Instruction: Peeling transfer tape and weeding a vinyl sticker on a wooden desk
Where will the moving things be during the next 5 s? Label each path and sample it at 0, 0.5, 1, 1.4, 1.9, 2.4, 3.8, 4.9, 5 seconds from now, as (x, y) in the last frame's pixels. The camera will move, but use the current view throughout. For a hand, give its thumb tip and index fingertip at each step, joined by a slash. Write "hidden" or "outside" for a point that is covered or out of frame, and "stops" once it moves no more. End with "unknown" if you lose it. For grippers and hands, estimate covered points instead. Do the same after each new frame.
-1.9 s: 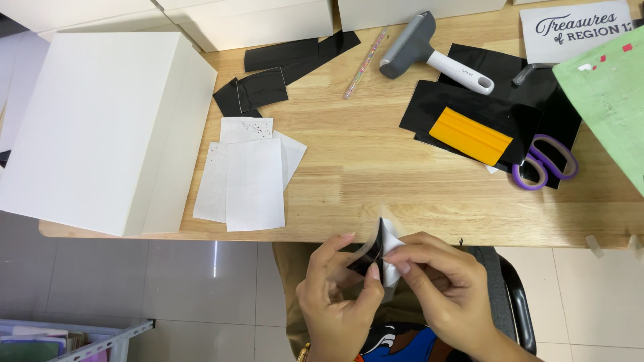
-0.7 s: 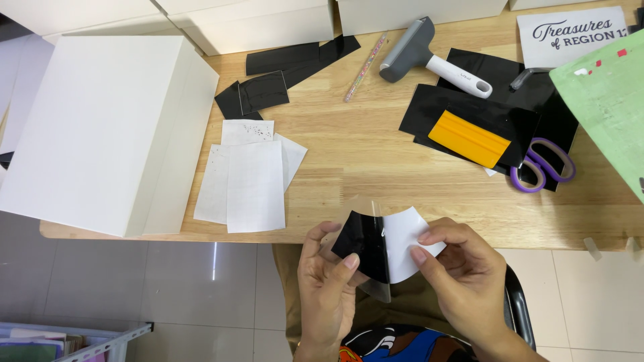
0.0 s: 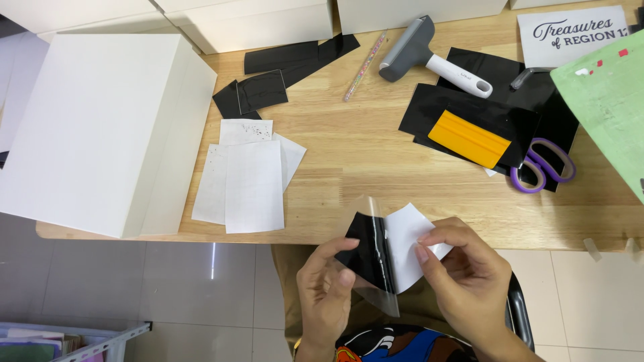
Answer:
black vinyl sticker on clear transfer tape: (367, 253) (385, 265) (373, 274) (379, 274) (380, 278) (382, 278) (372, 266) (364, 266) (363, 267)
white backing paper: (410, 244) (395, 236) (393, 240) (419, 257) (417, 254) (410, 250) (422, 248) (430, 243) (429, 244)
left hand: (355, 267)/(355, 245) (328, 294)/(320, 241) (354, 261)/(359, 251) (363, 263)/(359, 238) (362, 262)/(351, 234) (367, 269)/(355, 242) (345, 262)/(331, 232) (328, 262)/(310, 230) (327, 263)/(310, 229)
right hand: (419, 249)/(421, 243) (409, 251)/(406, 247) (421, 259)/(400, 254) (400, 261)/(412, 235) (396, 258)/(396, 246) (395, 261)/(395, 254) (421, 242)/(424, 236) (442, 230)/(444, 224) (443, 232)/(444, 224)

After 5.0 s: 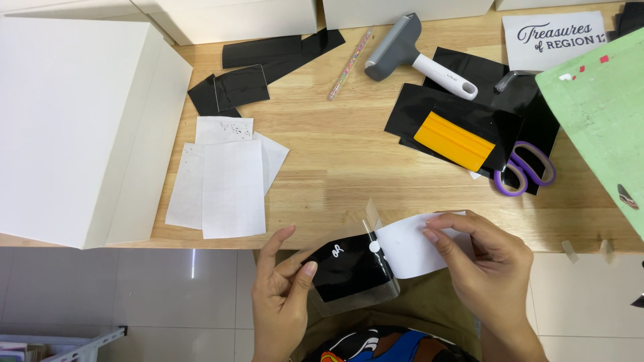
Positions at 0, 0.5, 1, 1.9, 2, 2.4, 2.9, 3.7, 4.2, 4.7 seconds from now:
black vinyl sticker on clear transfer tape: (349, 268) (347, 276) (346, 285) (343, 284) (343, 284) (343, 282) (344, 280) (339, 277) (317, 253) (333, 200)
white backing paper: (416, 244) (415, 256) (422, 266) (428, 260) (429, 260) (438, 256) (446, 252) (461, 247) (501, 241) hidden
left hand: (312, 265)/(294, 230) (311, 271)/(288, 230) (309, 276)/(279, 228) (300, 273)/(270, 228) (299, 273)/(269, 228) (295, 272)/(265, 227) (293, 269)/(262, 224) (281, 270)/(247, 226) (265, 261)/(229, 223) (304, 229)/(299, 217)
right hand: (429, 232)/(430, 224) (429, 237)/(427, 235) (440, 242)/(435, 246) (452, 236)/(450, 238) (454, 235)/(452, 238) (465, 232)/(465, 235) (474, 228)/(476, 228) (501, 221)/(506, 220) (535, 228)/(548, 225) (431, 238)/(427, 233)

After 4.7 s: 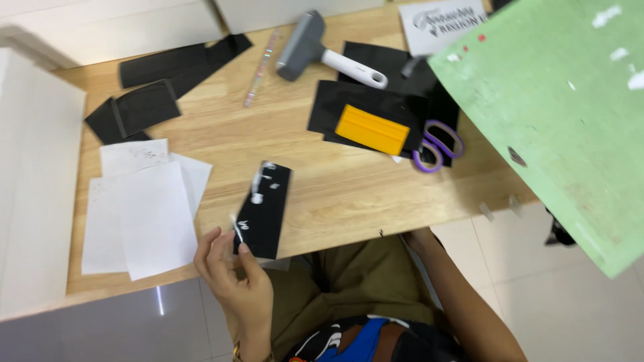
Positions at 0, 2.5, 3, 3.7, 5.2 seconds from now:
black vinyl sticker on clear transfer tape: (265, 211) (319, 207) (338, 200) (352, 208) (352, 208)
left hand: (239, 248)/(231, 238) (306, 321)/(308, 325) (275, 263)/(273, 251) (268, 256)/(275, 248) (266, 260)/(273, 253)
right hand: (379, 223)/(375, 219) (318, 260)/(317, 245) (358, 216)/(354, 216) (285, 233)/(282, 236) (310, 227)/(310, 232)

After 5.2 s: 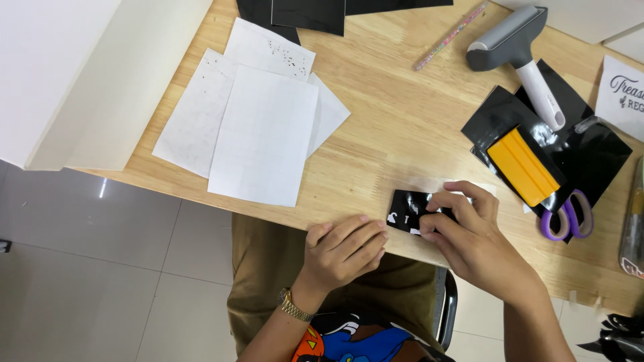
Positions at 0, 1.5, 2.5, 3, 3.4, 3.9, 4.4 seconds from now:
right hand: (429, 230)/(425, 234) (494, 250)/(484, 255) (444, 233)/(435, 229) (446, 233)/(441, 238) (464, 237)/(456, 240) (561, 243)/(538, 224) (456, 237)/(460, 233)

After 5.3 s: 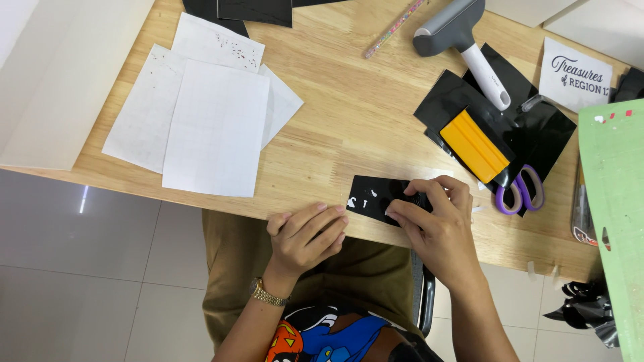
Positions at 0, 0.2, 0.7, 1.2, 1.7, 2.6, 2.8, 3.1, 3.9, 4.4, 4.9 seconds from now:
right hand: (391, 208)/(391, 211) (392, 209)/(394, 208) (391, 208)/(388, 208) (401, 213)/(403, 214) (409, 220)/(408, 221) (397, 211)/(394, 214) (400, 213)/(397, 215) (400, 207)/(397, 211) (469, 202)/(467, 197) (482, 223)/(484, 199) (449, 192)/(445, 181)

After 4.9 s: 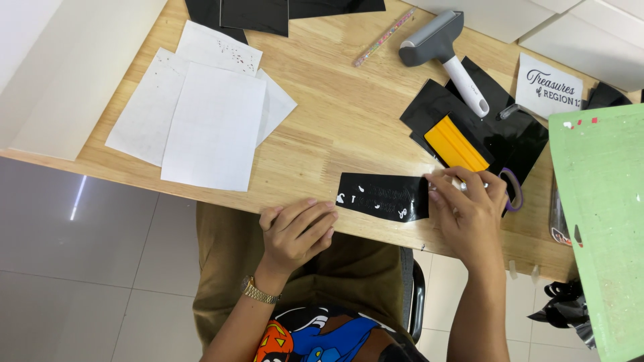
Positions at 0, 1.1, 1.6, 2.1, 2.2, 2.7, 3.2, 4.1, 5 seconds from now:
right hand: (433, 189)/(430, 178) (394, 214)/(394, 211) (378, 212)/(378, 213) (380, 212)/(380, 215) (381, 214)/(380, 214) (381, 215)/(380, 216) (378, 213)/(379, 214) (467, 208)/(456, 210) (352, 203)/(353, 201)

